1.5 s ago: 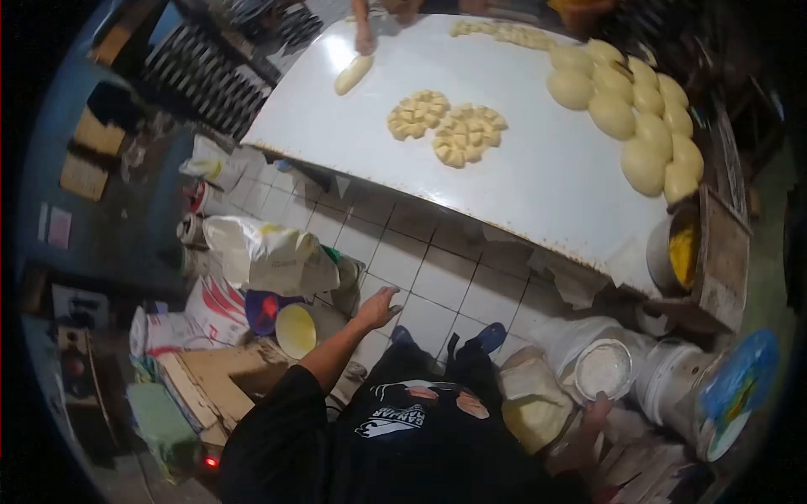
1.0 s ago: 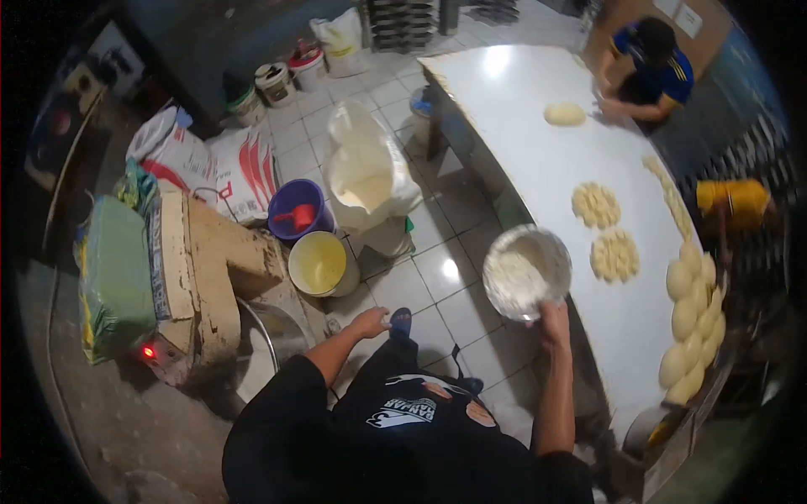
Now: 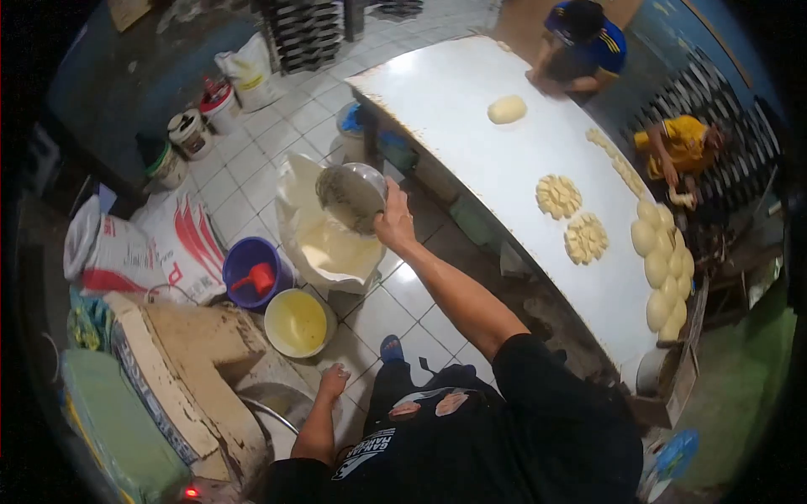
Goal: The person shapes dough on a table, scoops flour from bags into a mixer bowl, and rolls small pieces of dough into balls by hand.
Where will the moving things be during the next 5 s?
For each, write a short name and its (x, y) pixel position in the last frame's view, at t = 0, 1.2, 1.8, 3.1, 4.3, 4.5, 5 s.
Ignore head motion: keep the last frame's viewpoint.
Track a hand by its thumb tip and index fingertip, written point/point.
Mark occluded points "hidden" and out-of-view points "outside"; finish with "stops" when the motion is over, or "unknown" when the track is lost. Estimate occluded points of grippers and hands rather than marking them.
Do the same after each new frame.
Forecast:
small metal bowl: (352, 198) (578, 430) (556, 419) (563, 427) (478, 383) (455, 406) (391, 488)
left hand: (351, 374)/(343, 367) (522, 379)/(520, 371) (508, 384)/(505, 375) (516, 381)/(513, 372) (393, 473)/(381, 469) (452, 497)/(442, 497) (495, 495)/(487, 493)
right hand: (385, 210)/(390, 176) (575, 440)/(585, 441) (556, 432)/(565, 427) (562, 441)/(559, 438) (502, 390)/(494, 386) (488, 399)/(483, 398) (406, 469)/(377, 482)

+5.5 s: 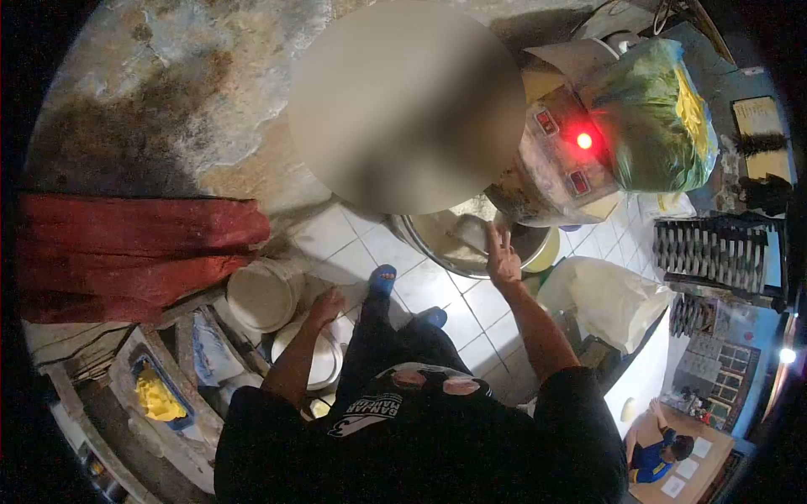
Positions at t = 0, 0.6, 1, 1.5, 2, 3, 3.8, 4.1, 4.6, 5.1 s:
small metal bowl: (472, 236) (489, 210) (480, 220) (508, 161) (507, 368) (365, 403) (455, 433) (541, 345) (539, 168) (476, 129)
left hand: (346, 296)/(341, 288) (380, 166)/(383, 152) (411, 148)/(412, 148) (451, 87)/(457, 95) (541, 255)/(542, 243) (512, 365)/(518, 358) (524, 316)/(527, 310) (495, 244)/(492, 235) (385, 223)/(383, 218) (364, 187)/(362, 183)
right hand: (495, 255)/(491, 224) (512, 239)/(522, 212) (493, 246)/(513, 225) (502, 193)/(536, 177) (491, 382)/(490, 380) (359, 402)/(352, 410) (439, 440)/(440, 438) (531, 364)/(530, 359) (543, 191)/(565, 173) (498, 145)/(502, 123)

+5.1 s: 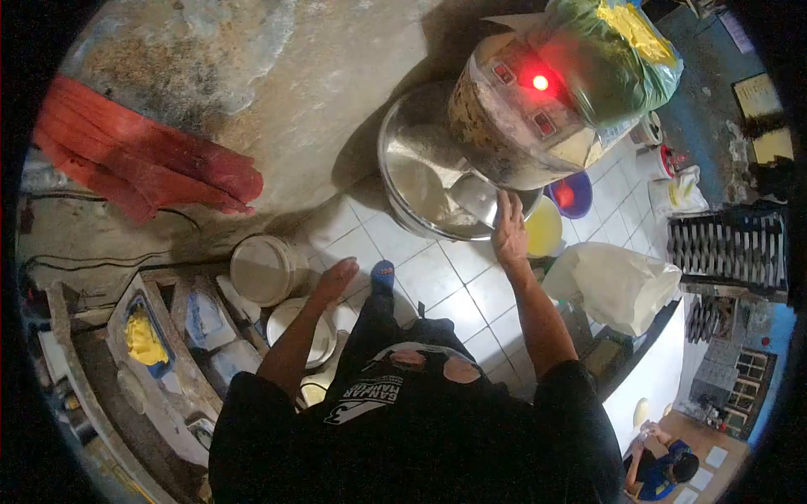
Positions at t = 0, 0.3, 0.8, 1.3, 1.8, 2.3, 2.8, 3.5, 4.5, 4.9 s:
small metal bowl: (475, 199) (482, 197) (565, 342) outside (374, 455) (375, 465) (460, 480) (666, 322) (676, 316) (678, 320)
left hand: (355, 270)/(353, 261) (371, 255)/(371, 247) (464, 299)/(462, 291) (522, 380)/(521, 373) (504, 419)/(504, 406) (509, 426)/(512, 415) (525, 415)/(529, 403) (590, 302)/(589, 291) (566, 327)/(562, 313) (637, 297)/(626, 277)
right hand: (503, 216)/(506, 190) (511, 219)/(516, 191) (559, 368)/(564, 356) (394, 499)/outside (376, 449)/(358, 456) (366, 464)/(362, 461) (447, 489)/(448, 488) (664, 343)/(678, 339) (669, 336)/(682, 333) (675, 337)/(690, 330)

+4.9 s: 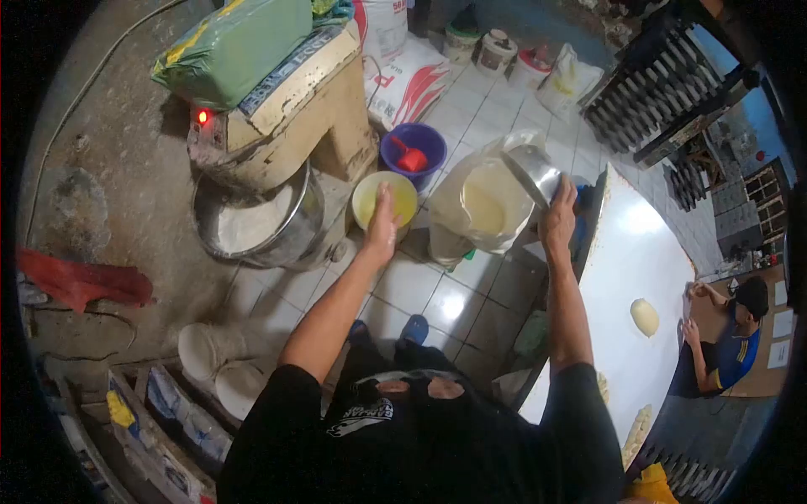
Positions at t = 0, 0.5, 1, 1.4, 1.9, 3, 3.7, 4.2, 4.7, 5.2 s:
small metal bowl: (533, 175) (488, 210) (391, 216) (222, 336) (192, 357) hidden hidden hidden (191, 349) (191, 349)
open white flour sack: (487, 198) (487, 198) (487, 198) (487, 198) (487, 198) (487, 198) (482, 211) (486, 221) (478, 267) (350, 312)
left hand: (385, 192)/(387, 183) (443, 172)/(451, 183) (351, 261)/(343, 243) (250, 350)/(244, 345) (210, 365)/(214, 366) (325, 243)/(331, 244) (515, 153)/(512, 138) (512, 150)/(515, 157) (443, 205)/(451, 207) (276, 286)/(285, 287)
right hand: (552, 200)/(565, 172) (511, 235)/(521, 206) (423, 232)/(427, 224) (275, 328)/(278, 315) (300, 318)/(308, 313) (438, 305)/(434, 305) (475, 253)/(469, 250) (500, 245)/(497, 245) (526, 300)/(519, 304) (348, 306)/(346, 310)

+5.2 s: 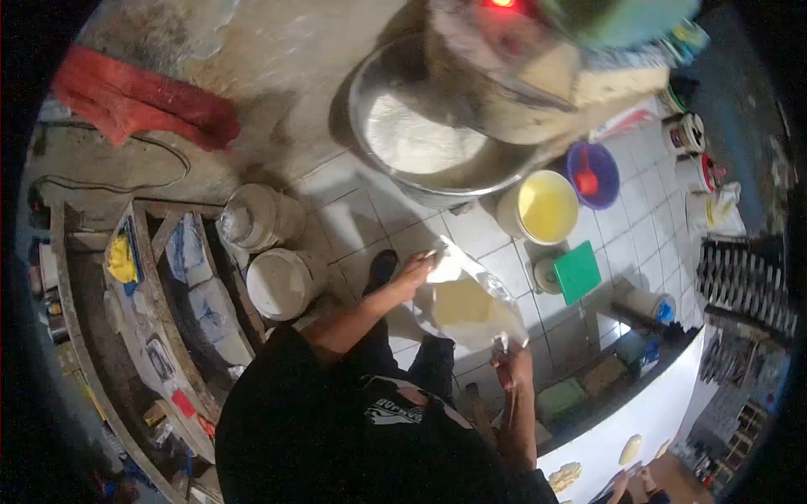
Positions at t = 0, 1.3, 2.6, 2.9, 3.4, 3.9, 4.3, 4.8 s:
open white flour sack: (467, 302) (331, 183) (331, 183) hidden hidden hidden hidden hidden
kitchen scale with green tray: (570, 273) (570, 273) (570, 270) (571, 273) (591, 329) outside outside outside
left hand: (437, 254)/(443, 260) (473, 249)/(465, 244) (546, 271)/(535, 268) (548, 273)/(540, 270) (553, 280)/(545, 276) (583, 341)/(579, 335) (541, 423)/(539, 417) (522, 451)/(523, 442)
right hand: (510, 338)/(502, 336) (548, 353)/(547, 349) (564, 286)/(565, 278) (567, 289)/(571, 282) (592, 351)/(596, 341) outside outside outside

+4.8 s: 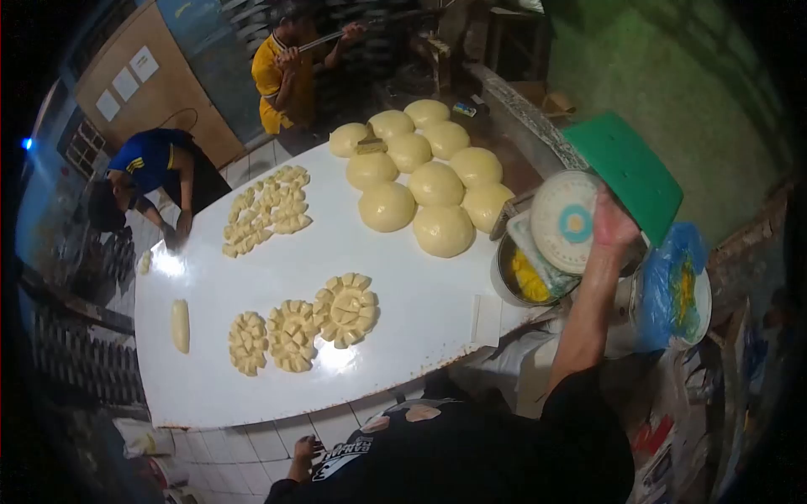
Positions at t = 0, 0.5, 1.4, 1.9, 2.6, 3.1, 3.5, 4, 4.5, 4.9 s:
small dough piece: hidden hidden hidden hidden (217, 419) (179, 392) (184, 406) (185, 396) (180, 401) (179, 403)
small dough piece: hidden hidden hidden hidden (249, 396) (191, 381) (196, 400) (193, 385) (195, 385) (192, 394)
left hand: (313, 435)/(315, 436) (309, 435)/(311, 435) (254, 457)/(231, 425) (201, 425)/(215, 415) (215, 413)/(221, 411) (184, 391)/(180, 383) (189, 406)/(187, 403) (191, 401)/(189, 400) (184, 401)/(183, 400) (184, 401)/(180, 401)
right hand: (650, 194)/(641, 169) (644, 177)/(635, 156) (231, 432)/(224, 429) (228, 408)/(231, 407) (241, 394)/(247, 392) (187, 383)/(188, 378) (192, 400)/(192, 396) (190, 390)/(190, 386) (193, 391)/(192, 386) (189, 399)/(190, 395)

